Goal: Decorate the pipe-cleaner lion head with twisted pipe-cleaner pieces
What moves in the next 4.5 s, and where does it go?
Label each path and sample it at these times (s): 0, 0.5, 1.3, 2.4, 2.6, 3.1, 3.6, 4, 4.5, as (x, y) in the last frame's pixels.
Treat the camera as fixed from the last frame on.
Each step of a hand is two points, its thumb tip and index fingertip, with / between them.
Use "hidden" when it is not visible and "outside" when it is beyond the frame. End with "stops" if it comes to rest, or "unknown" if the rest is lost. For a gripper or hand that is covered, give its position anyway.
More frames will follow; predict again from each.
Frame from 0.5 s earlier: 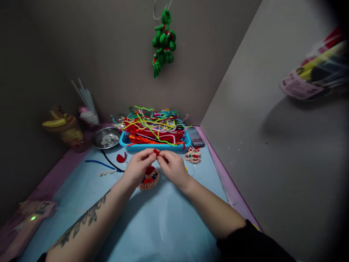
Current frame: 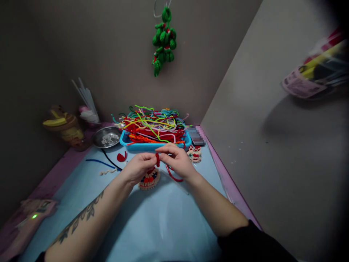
small red woven pipe-cleaner piece: (158, 159) (160, 161) (163, 167) (150, 149) (144, 145) (136, 143) (133, 140) (164, 137) (153, 137)
long red pipe cleaner: hidden hidden hidden hidden hidden (165, 98) (198, 118) (169, 157) (167, 157)
left hand: (160, 159)/(153, 166) (163, 160)/(162, 164) (164, 164)/(164, 173) (152, 149)/(151, 155) (145, 144)/(146, 150) (136, 140)/(137, 144) (135, 138)/(135, 142) (164, 139)/(166, 141) (154, 136)/(154, 140)
right hand: (159, 155)/(156, 152) (159, 155)/(160, 157) (164, 163)/(165, 166) (160, 121)/(159, 123) (153, 116)/(153, 116) (165, 85)/(169, 87) (212, 108)/(214, 105) (170, 137)/(172, 135) (163, 139)/(159, 140)

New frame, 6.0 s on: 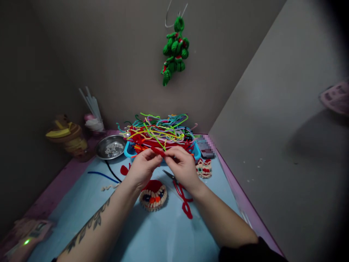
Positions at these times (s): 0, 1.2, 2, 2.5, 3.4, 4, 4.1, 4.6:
long red pipe cleaner: (182, 194) (196, 198) (191, 200) (190, 201) (190, 200) (185, 199) (185, 206) (194, 193)
left hand: (164, 156)/(162, 153) (161, 157)/(164, 154) (160, 154)/(162, 157) (162, 156)/(163, 153) (161, 155)/(162, 153) (156, 151)/(158, 150) (156, 152)/(158, 151) (164, 158)/(163, 159)
right hand: (167, 156)/(163, 156) (164, 157)/(165, 159) (161, 158)/(163, 159) (165, 157)/(165, 158) (162, 158)/(165, 160) (159, 164)/(156, 163) (159, 167)/(157, 168) (169, 157)/(169, 159)

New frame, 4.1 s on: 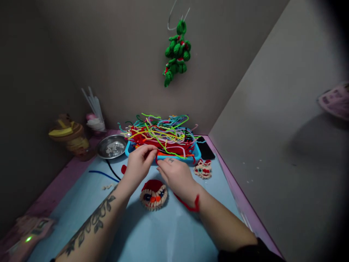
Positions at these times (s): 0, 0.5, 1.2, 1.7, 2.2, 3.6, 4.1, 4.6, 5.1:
small red woven pipe-cleaner piece: (158, 156) (165, 158) (164, 154) (165, 153) (165, 154) (163, 158) (164, 153) (163, 157) (167, 162)
long red pipe cleaner: (185, 205) (194, 193) (188, 189) (188, 190) (186, 174) (190, 166) (190, 138) (183, 173) (184, 150)
left hand: (157, 152)/(159, 151) (165, 158)/(164, 159) (162, 155)/(161, 152) (164, 156)/(161, 150) (163, 157)/(165, 155) (164, 163)/(167, 164) (162, 155)/(162, 153) (160, 156)/(163, 156) (165, 162)/(166, 163)
right hand: (160, 167)/(157, 168) (169, 157)/(170, 159) (164, 157)/(164, 155) (169, 154)/(167, 155) (168, 156)/(164, 154) (165, 163)/(162, 163) (168, 153)/(168, 154) (161, 165)/(161, 165) (170, 152)/(171, 154)

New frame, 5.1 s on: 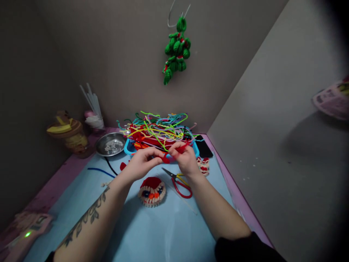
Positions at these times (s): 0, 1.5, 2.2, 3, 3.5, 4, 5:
small red woven pipe-cleaner piece: (165, 159) (161, 152) (161, 159) (157, 153) (155, 153) (158, 151) (162, 151)
long red pipe cleaner: (183, 148) (178, 164) (180, 146) (169, 164) (166, 169) (160, 166) (156, 171)
left hand: (163, 159)/(164, 160) (157, 151)/(159, 151) (159, 161)/(160, 162) (156, 151)/(155, 151) (154, 149)/(153, 149) (153, 151)/(154, 150) (164, 151)/(161, 156)
right hand: (168, 150)/(170, 152) (159, 154)/(161, 158) (163, 156)/(161, 155) (158, 159)/(157, 160) (159, 162)/(152, 165) (166, 155)/(163, 146) (166, 156)/(160, 154)

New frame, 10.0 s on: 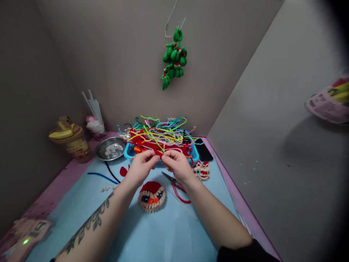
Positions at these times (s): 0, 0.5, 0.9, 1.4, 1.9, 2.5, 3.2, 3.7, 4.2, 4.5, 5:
small red woven pipe-cleaner piece: (160, 154) (162, 155) (161, 154) (162, 154) (160, 154) (161, 154) (167, 164) (168, 169) (166, 165) (166, 167) (165, 159)
left hand: (160, 156)/(157, 163) (164, 156)/(161, 164) (161, 154)/(159, 161) (163, 157)/(162, 161) (161, 154)/(159, 163) (162, 155)/(159, 162) (168, 167)/(164, 175) (167, 172)/(167, 179) (167, 169)/(165, 176) (166, 170)/(161, 177) (166, 164)/(161, 171)
right hand: (161, 156)/(162, 160) (165, 158)/(162, 159) (162, 155)/(163, 160) (164, 155)/(165, 158) (163, 161)/(159, 159) (161, 156)/(163, 160) (169, 157)/(168, 159) (173, 159)/(169, 162) (168, 157)/(168, 160) (175, 158)/(169, 162) (169, 159)/(162, 155)

